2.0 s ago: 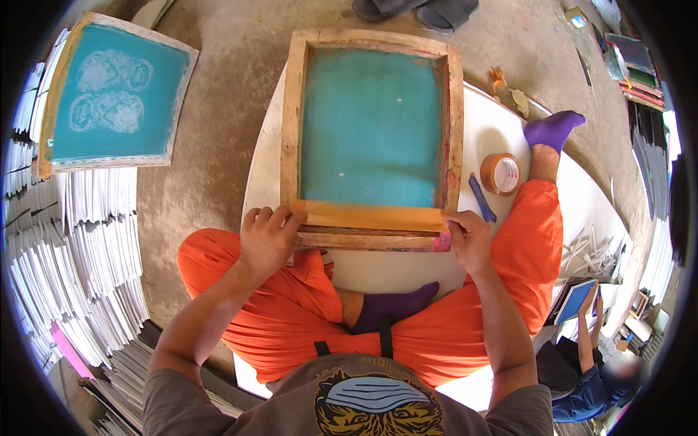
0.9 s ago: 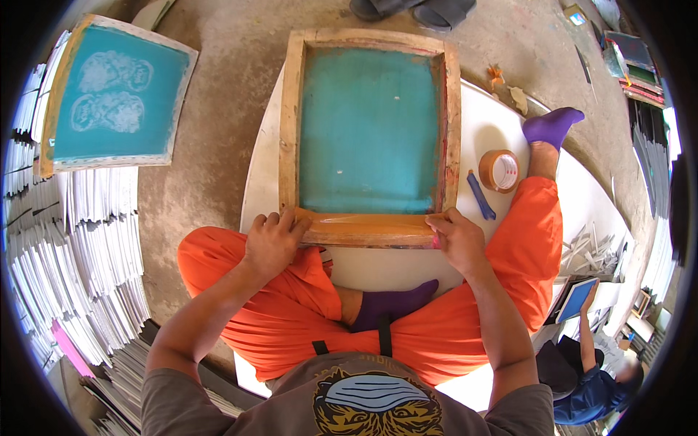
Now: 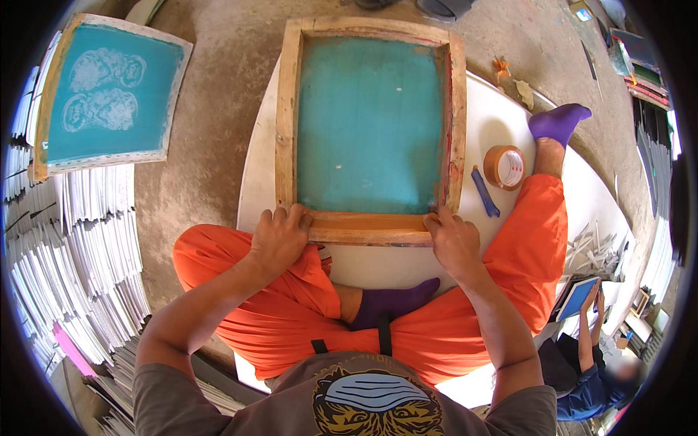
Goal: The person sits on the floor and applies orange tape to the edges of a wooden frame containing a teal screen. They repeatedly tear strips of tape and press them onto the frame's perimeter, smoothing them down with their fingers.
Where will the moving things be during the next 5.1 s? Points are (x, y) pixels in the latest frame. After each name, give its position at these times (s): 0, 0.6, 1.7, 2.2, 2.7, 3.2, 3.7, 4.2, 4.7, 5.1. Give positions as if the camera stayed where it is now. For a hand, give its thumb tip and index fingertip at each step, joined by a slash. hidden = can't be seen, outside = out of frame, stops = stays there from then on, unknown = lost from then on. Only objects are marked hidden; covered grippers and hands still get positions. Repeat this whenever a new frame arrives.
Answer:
left hand: (294, 227)/(303, 214) (297, 226)/(302, 216) (300, 229)/(298, 223) (300, 230)/(299, 226) (299, 229)/(298, 226) (301, 228)/(300, 225) (299, 229)/(300, 224) (299, 218)/(299, 213) (298, 210)/(296, 205) (293, 222)/(294, 209)
right hand: (437, 230)/(434, 221) (436, 228)/(433, 222) (434, 227)/(429, 223) (432, 226)/(428, 223) (433, 225)/(434, 224) (425, 227)/(425, 217) (375, 242)/(384, 225) (339, 250)/(344, 222) (328, 249)/(330, 221) (323, 249)/(326, 221)

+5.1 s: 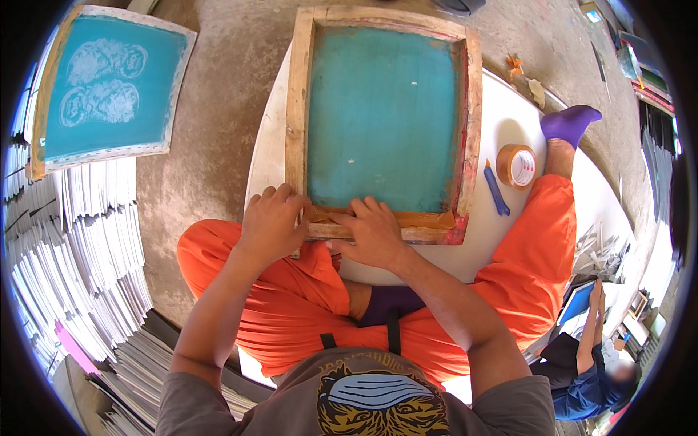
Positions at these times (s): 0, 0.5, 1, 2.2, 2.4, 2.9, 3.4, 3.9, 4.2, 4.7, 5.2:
left hand: (303, 218)/(303, 204) (297, 230)/(305, 214) (295, 227)/(295, 221) (292, 210)/(300, 198) (295, 211)/(302, 197) (299, 211)/(306, 197) (297, 212)/(307, 196) (298, 210)/(306, 197) (322, 240)/(326, 213) (313, 249)/(316, 207) (312, 247)/(307, 206)
right hand: (332, 245)/(335, 216) (326, 244)/(328, 214) (325, 244)/(326, 216) (324, 244)/(322, 221) (324, 243)/(319, 221) (308, 240)/(315, 212) (310, 241)/(312, 220) (328, 248)/(332, 218) (342, 248)/(344, 213) (364, 240)/(351, 210) (375, 238)/(363, 211)

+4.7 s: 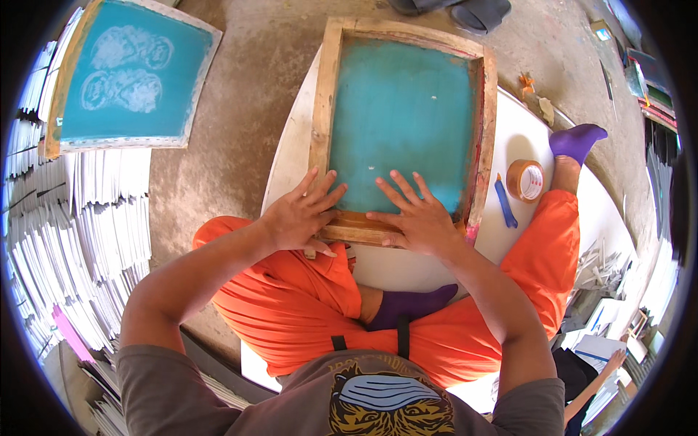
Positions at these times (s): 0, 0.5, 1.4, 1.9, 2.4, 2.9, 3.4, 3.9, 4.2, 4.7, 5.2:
left hand: (328, 252)/(333, 211) (327, 250)/(324, 210) (326, 246)/(321, 204) (330, 241)/(321, 204) (367, 255)/(368, 218) (390, 251)/(402, 222) (403, 253)/(413, 224) (416, 258)/(422, 224) (420, 260)/(428, 226) (428, 260)/(431, 227) (431, 259)/(438, 227)
right hand: (379, 245)/(368, 216) (389, 244)/(379, 217) (364, 239)/(356, 212) (405, 240)/(403, 214) (410, 244)/(403, 217) (432, 243)/(430, 213) (465, 233)/(470, 219) (454, 233)/(461, 228) (456, 231)/(463, 228) (462, 223)/(467, 214) (457, 223)/(462, 211)

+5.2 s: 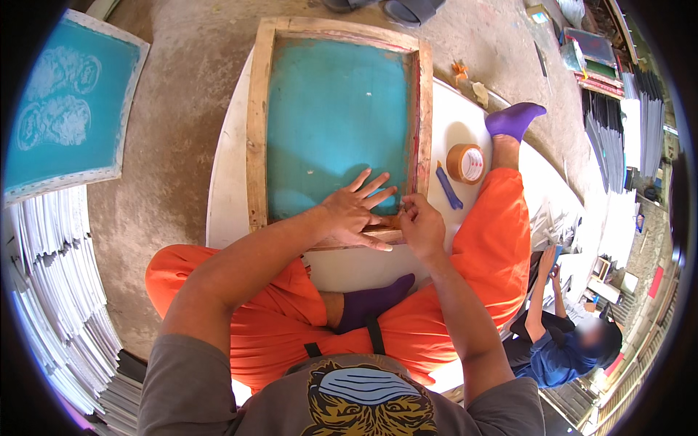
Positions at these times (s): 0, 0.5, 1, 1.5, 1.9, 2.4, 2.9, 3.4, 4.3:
left hand: (384, 252)/(384, 220) (378, 253)/(382, 221) (376, 253)/(385, 221) (377, 252)/(389, 221) (380, 253)/(392, 221) (384, 253)/(393, 220) (392, 247)/(401, 211) (383, 249)/(380, 225) (399, 227)/(396, 212)
right hand: (403, 213)/(406, 201) (427, 206)/(423, 209) (412, 227)/(415, 219) (409, 225)/(414, 223) (423, 215)/(425, 220) (419, 214)/(420, 216) (414, 219)/(426, 205) (408, 218)/(429, 195) (422, 209)/(429, 200)

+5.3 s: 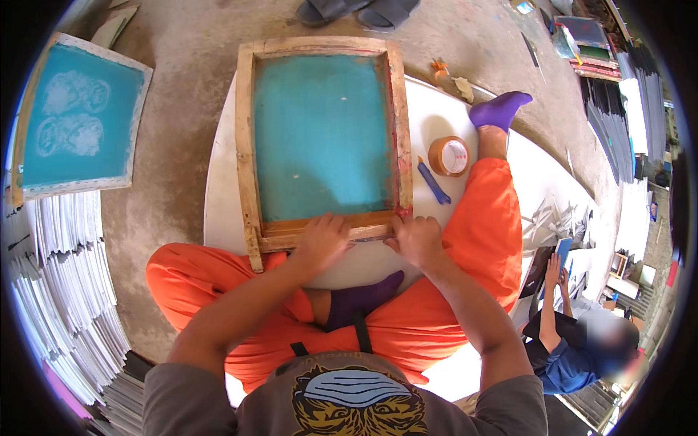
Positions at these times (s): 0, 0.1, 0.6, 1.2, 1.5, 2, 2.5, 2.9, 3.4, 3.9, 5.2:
strip of orange-brown tape: (329, 223) (330, 223) (328, 224) (332, 228) (330, 230) (332, 227) (332, 228) (332, 226) (328, 228) (329, 228) (322, 209)
wooden frame with plain teal screen: (324, 141) (324, 139) (323, 139) (324, 140) (323, 140) (324, 140) (324, 140) (323, 138) (323, 141) (324, 142) (324, 122)
left hand: (346, 245)/(338, 229) (325, 251)/(310, 232) (299, 256)/(277, 236) (278, 248)/(272, 241) (284, 261)/(270, 240) (263, 260)/(264, 212) (260, 259)/(265, 200) (259, 258)/(263, 200) (295, 263)/(294, 238) (289, 258)/(280, 239) (274, 230)/(271, 223)
right hand: (387, 242)/(392, 224) (372, 241)/(374, 224) (344, 241)/(343, 229) (313, 257)/(314, 234) (304, 262)/(301, 237) (288, 263)/(291, 237) (275, 261)/(276, 238) (279, 262)/(273, 235) (343, 246)/(335, 231) (381, 234)/(381, 225) (322, 240)/(323, 217)

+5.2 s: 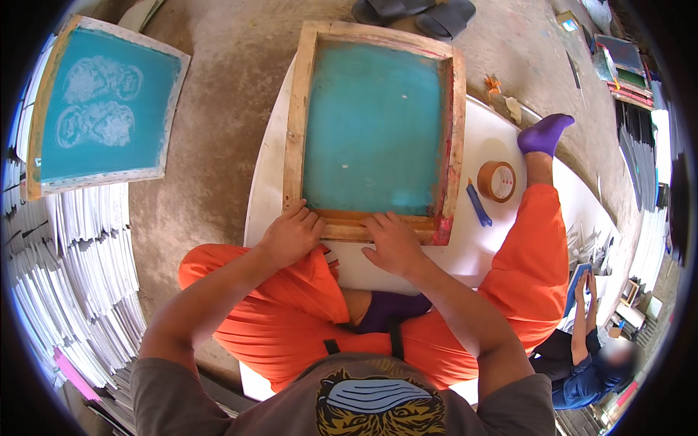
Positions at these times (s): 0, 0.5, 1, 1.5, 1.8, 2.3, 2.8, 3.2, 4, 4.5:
left hand: (316, 235)/(313, 227) (311, 224)/(309, 216) (308, 222)/(303, 214) (314, 232)/(305, 212) (321, 235)/(316, 217) (330, 243)/(326, 213) (383, 238)/(381, 228) (347, 247)/(343, 223) (341, 245)/(334, 225) (305, 246)/(296, 223)
right hand: (364, 249)/(368, 227) (399, 244)/(407, 220) (408, 231)/(406, 219) (416, 240)/(421, 218) (404, 244)/(412, 222) (423, 242)/(427, 221) (423, 249)/(429, 222) (421, 243)/(432, 216) (418, 249)/(429, 225) (426, 252)/(432, 229)

